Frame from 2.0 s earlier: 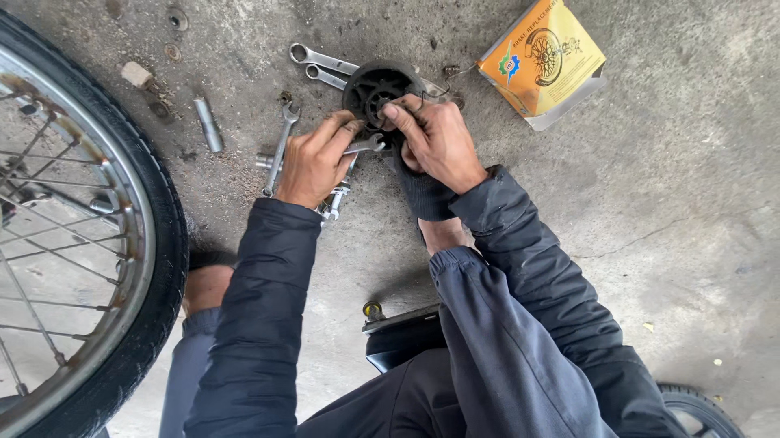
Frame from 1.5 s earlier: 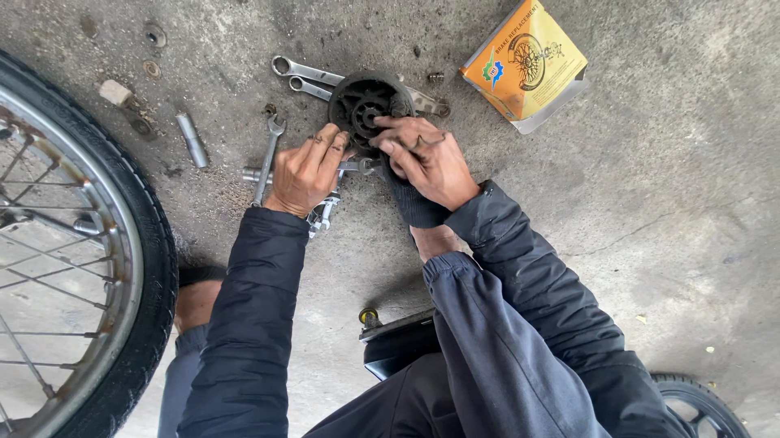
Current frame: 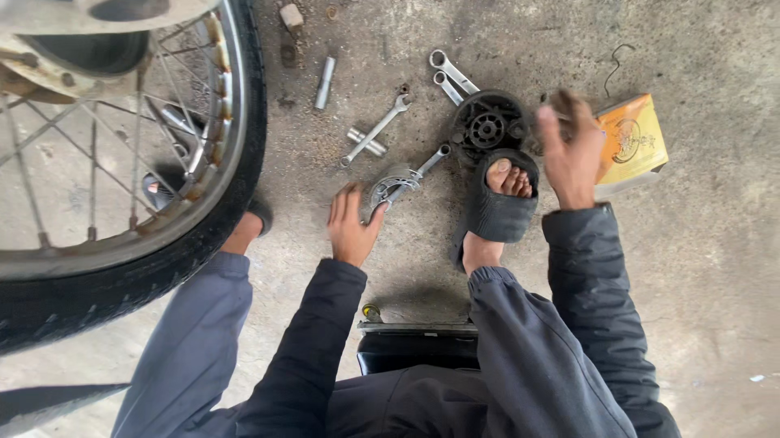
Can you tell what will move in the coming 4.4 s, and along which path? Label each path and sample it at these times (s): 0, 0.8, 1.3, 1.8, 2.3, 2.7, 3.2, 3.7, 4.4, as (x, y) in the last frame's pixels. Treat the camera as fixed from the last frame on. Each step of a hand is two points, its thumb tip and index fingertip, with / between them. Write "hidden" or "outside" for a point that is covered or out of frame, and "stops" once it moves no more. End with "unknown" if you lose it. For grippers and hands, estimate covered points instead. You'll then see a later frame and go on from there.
dark round brake backing plate: (489, 127) (472, 144) (474, 151) stops
silver brake shoe pair: (394, 189) (397, 170) (432, 159) (444, 157) (457, 161) (461, 159) (473, 153) stops
left hand: (385, 204)/(363, 186) (403, 169)/(386, 154) (436, 161)/(414, 152) (454, 157)/(426, 149) (463, 162)/(433, 154) (473, 162)/(432, 152) (474, 192)/(454, 127) (475, 196)/(459, 124) (473, 189)/(463, 124)
right hand: (542, 108)/(560, 88) (501, 151)/(507, 148) (468, 207)/(472, 199) (469, 199)/(490, 197) (454, 231)/(457, 204) (464, 243)/(479, 229) (499, 126)/(512, 108) (454, 165)/(501, 109) (447, 178)/(474, 165)

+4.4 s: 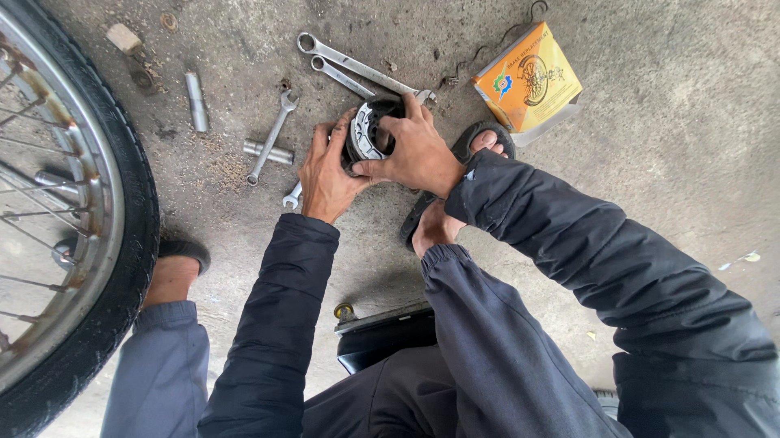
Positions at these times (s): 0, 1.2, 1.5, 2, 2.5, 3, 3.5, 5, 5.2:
dark round brake backing plate: (380, 134) (383, 130) (386, 132) (381, 138) (423, 128) (379, 118) (386, 110) (364, 92) (377, 61)
silver brake shoe pair: (369, 134) (377, 135) (381, 138) (374, 142) (406, 136) (368, 152) (362, 158) (321, 109) (336, 66)
left hand: (387, 175)/(353, 110) (396, 181)/(340, 105) (397, 178)/(341, 107) (391, 183)/(339, 115) (403, 156)/(366, 102) (358, 157)/(364, 146) (365, 179)/(372, 163) (281, 85)/(308, 87) (291, 94)/(262, 42)
right hand: (353, 174)/(382, 148) (364, 151)/(390, 81) (386, 137)/(391, 75) (370, 135)/(404, 74) (395, 167)/(442, 124) (352, 139)/(383, 73) (360, 111)/(353, 70) (380, 123)/(378, 80) (397, 70)/(383, 42)

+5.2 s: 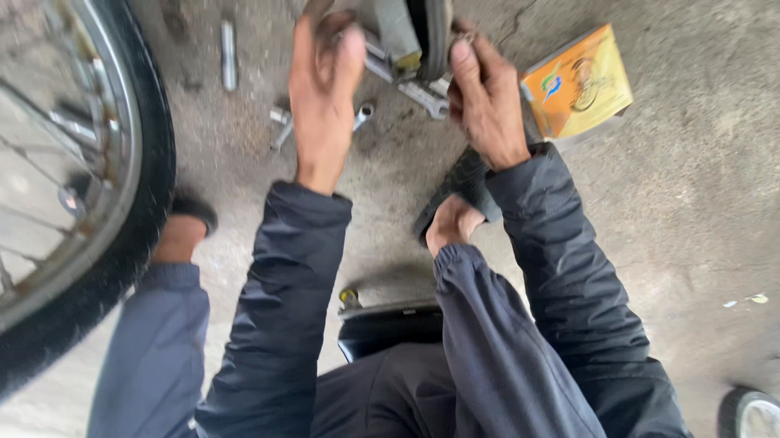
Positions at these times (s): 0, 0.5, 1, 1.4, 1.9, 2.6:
dark round brake backing plate: (436, 36) (401, 77) (375, 79) (359, 99) (369, 22) (384, 163)
silver brake shoe pair: (397, 34) (357, 90) (351, 119) (342, 121) (338, 25) (352, 168)
left hand: (353, 55)/outside (320, 95)/(356, 74) (345, 122)/(359, 102) (346, 147)/(364, 140) outside/(299, 32) (387, 231)/(334, 141)
right hand: (458, 49)/(445, 16) (420, 135)/(432, 83) (364, 64)/(372, 40) (346, 79)/(345, 55) (392, 43)/(392, 6) (439, 145)/(394, 142)

